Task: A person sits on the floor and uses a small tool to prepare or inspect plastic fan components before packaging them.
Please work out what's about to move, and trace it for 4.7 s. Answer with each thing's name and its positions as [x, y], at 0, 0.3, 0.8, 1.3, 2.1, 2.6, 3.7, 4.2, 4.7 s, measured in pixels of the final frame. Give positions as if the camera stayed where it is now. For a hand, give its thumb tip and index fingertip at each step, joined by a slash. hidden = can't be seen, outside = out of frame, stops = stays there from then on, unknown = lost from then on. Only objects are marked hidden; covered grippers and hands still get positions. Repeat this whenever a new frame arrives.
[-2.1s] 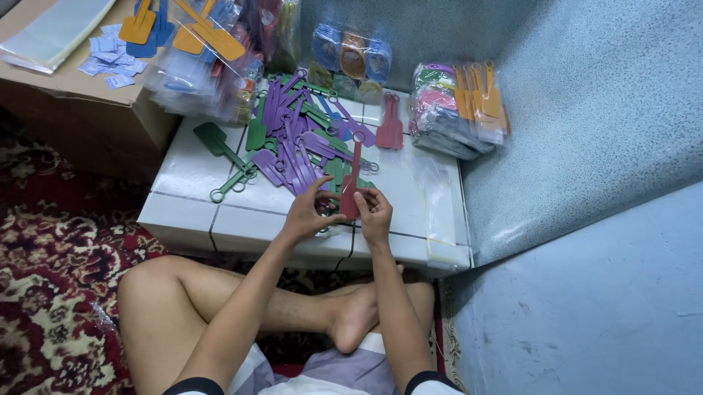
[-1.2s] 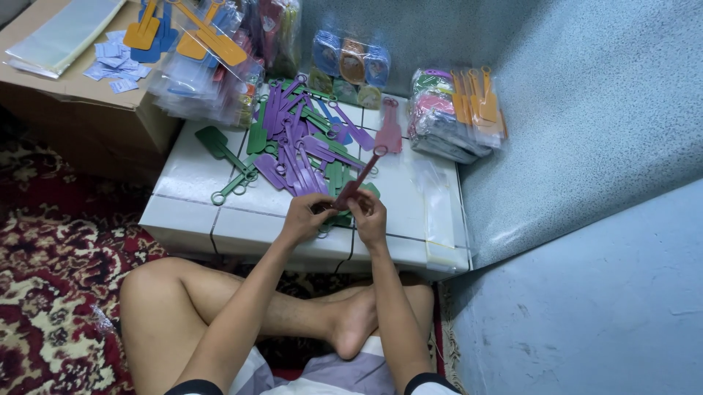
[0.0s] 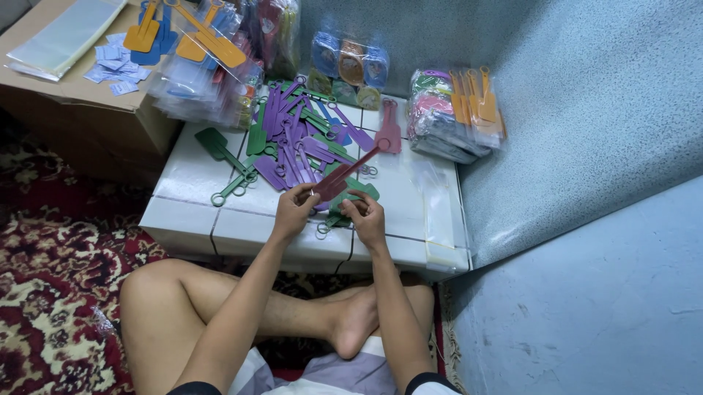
red spatula set in clear sleeve: [346, 173] [334, 163] [330, 162] [325, 160] [339, 165] [330, 173] [349, 152] [392, 132] [395, 125]
left hand: [319, 195]/[321, 184] [315, 188]/[315, 181] [311, 189]/[310, 180] [309, 185]/[305, 173] [314, 190]/[304, 170] [315, 184]/[306, 176] [325, 198]/[317, 186] [346, 224]/[333, 199] [348, 215]/[336, 200]
right hand: [343, 201]/[346, 192] [346, 200]/[347, 190] [344, 202]/[344, 195] [344, 201]/[343, 197] [346, 196]/[346, 194] [342, 187]/[341, 196] [332, 181]/[341, 175] [392, 153]/[400, 149] [389, 149]/[402, 137]

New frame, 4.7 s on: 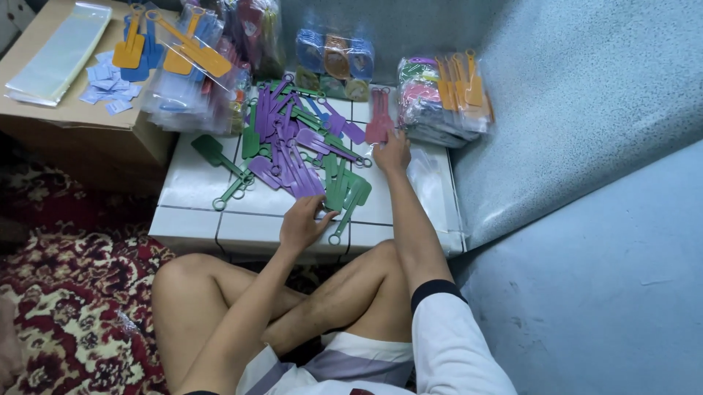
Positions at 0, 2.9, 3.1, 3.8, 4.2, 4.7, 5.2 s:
clear plastic sleeve: hidden hidden hidden [426, 175] [423, 154] [317, 177] [305, 169]
right hand: [376, 143]/[388, 130] [414, 160]/[417, 158] [420, 160]/[419, 152] [407, 157]/[410, 151] [413, 149]/[406, 140] [315, 201]/[307, 198] [330, 187]/[331, 163]

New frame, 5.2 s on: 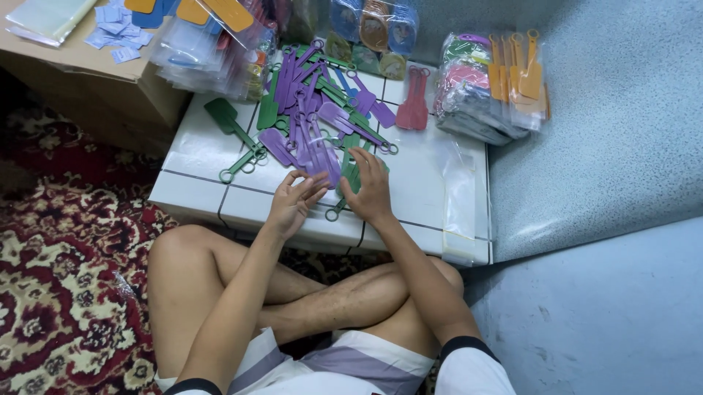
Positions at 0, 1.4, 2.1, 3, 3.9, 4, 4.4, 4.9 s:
green plastic spatula set: [354, 170] [354, 170] [354, 170] [369, 163] [351, 192] [353, 194] [355, 203] [353, 208]
clear plastic sleeve: [316, 154] [303, 153] [304, 153] [303, 149] [289, 150] stops
green plastic spatula: [354, 154] [372, 176] [366, 154] [341, 115] stops
left hand: [313, 181]/[309, 175] [324, 189]/[315, 190] [317, 183]/[317, 175] [326, 187]/[314, 176] [306, 178]/[301, 168] stops
right hand: [343, 178]/[347, 150] [382, 165]/[374, 151] [388, 160]/[378, 152] [375, 168]/[372, 158] [361, 198]/[356, 192] [362, 201]/[358, 196] [366, 209]/[360, 205] [363, 214]/[352, 210]

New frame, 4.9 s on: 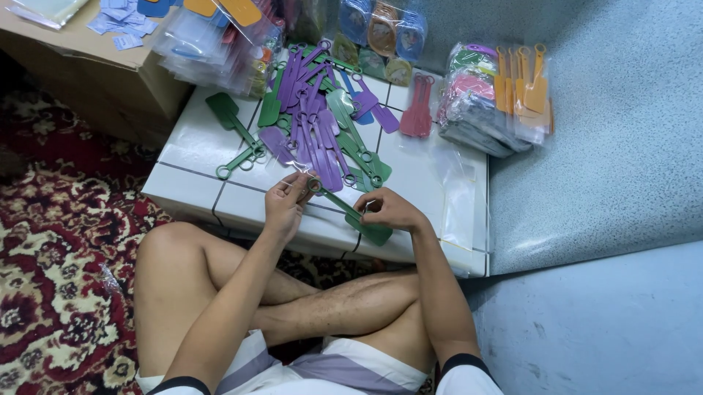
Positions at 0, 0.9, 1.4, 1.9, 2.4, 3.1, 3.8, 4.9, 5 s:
green plastic spatula set: [355, 214] [358, 206] [359, 201] [354, 200] [362, 198] [360, 195] [346, 197] [330, 196] [334, 195]
clear plastic sleeve: [289, 155] [289, 154] [289, 152] [289, 153] [287, 153] [288, 155] [296, 164] [312, 167] [316, 166]
left hand: [305, 176]/[306, 171] [297, 173]/[303, 169] [292, 171]/[303, 166] [298, 173]/[304, 167] [296, 172]/[301, 170] [296, 172]/[302, 173] [303, 177]/[307, 172] [330, 190]/[330, 186] [336, 195]/[332, 181]
right hand: [362, 220]/[352, 216] [367, 209]/[358, 203] [367, 206]/[359, 199] [361, 204]/[352, 196] [371, 203]/[362, 196] [371, 201]/[363, 194] [354, 201]/[349, 193] [329, 196]/[332, 178] [334, 190]/[337, 172]

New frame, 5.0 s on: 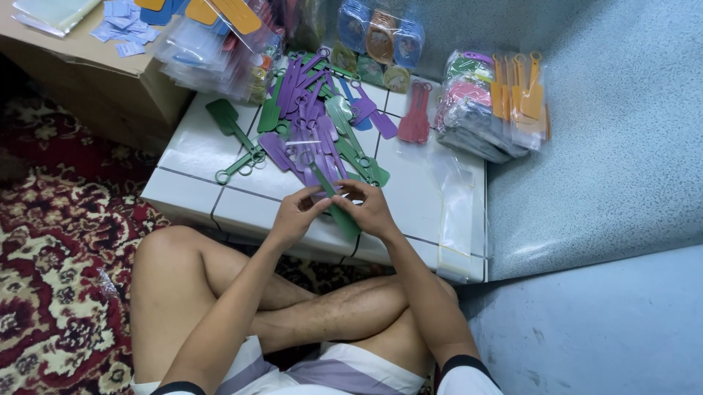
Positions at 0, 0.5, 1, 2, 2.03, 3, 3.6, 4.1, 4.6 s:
green plastic spatula set: [333, 201] [347, 178] [353, 176] [345, 173] [346, 172] [343, 171] [340, 170] [348, 166] [344, 163]
clear plastic sleeve: [315, 172] [350, 159] [359, 163] [348, 165] [350, 164] [347, 166] stops
left hand: [335, 201]/[331, 187] [338, 217]/[330, 187] [336, 209]/[335, 191] [332, 204]/[326, 184] [331, 204]/[325, 184] [324, 201]/[324, 180] [327, 200]/[324, 176] [324, 195]/[320, 188] [320, 197]/[319, 186]
right hand: [333, 196]/[336, 178] [343, 185]/[345, 176] [359, 176]/[361, 161] [337, 189]/[339, 191] [337, 190]/[339, 192] [344, 185]/[349, 180] [335, 192]/[337, 185] [326, 199]/[328, 196] [319, 201]/[322, 201]

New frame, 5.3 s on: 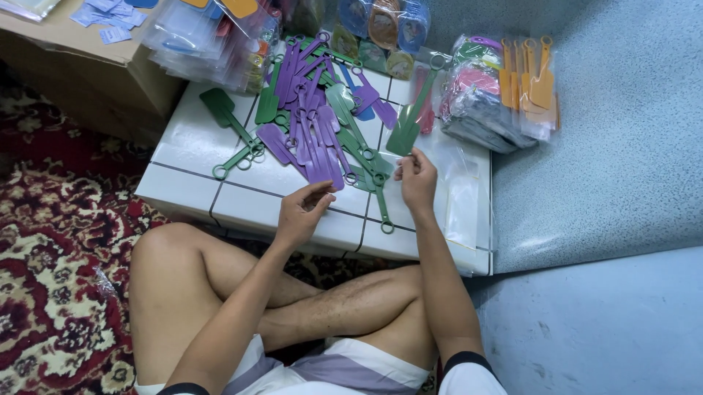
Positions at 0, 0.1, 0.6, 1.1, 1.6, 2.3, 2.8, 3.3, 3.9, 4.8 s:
green plastic spatula set: [413, 115] [427, 116] [430, 115] [433, 116] [433, 109] [426, 113] stops
clear plastic sleeve: [413, 115] [427, 116] [430, 115] [433, 116] [433, 109] [426, 113] stops
clear plastic sleeve: hidden hidden hidden hidden hidden [454, 168] [320, 158] [291, 126] [306, 150] [292, 153]
green plastic spatula set: [368, 159] [368, 159] [368, 159] [368, 159] [368, 159] [368, 159] [368, 159] [364, 159] [371, 156] [401, 166]
left hand: [333, 196]/[333, 182] [333, 196]/[333, 184] [332, 197]/[335, 186] [333, 198]/[336, 188] [333, 197]/[337, 190] [333, 197]/[336, 189] [325, 194]/[325, 174] [311, 178]/[305, 181] [322, 192]/[309, 176] [323, 192]/[313, 179]
right hand: [404, 161]/[403, 150] [422, 159]/[422, 147] [430, 149]/[433, 139] [416, 162]/[420, 147] [409, 161]/[422, 130] [451, 171]/[452, 161] [332, 187]/[325, 187] [369, 179]/[374, 156] [382, 170]/[383, 156] [453, 155]/[456, 153]

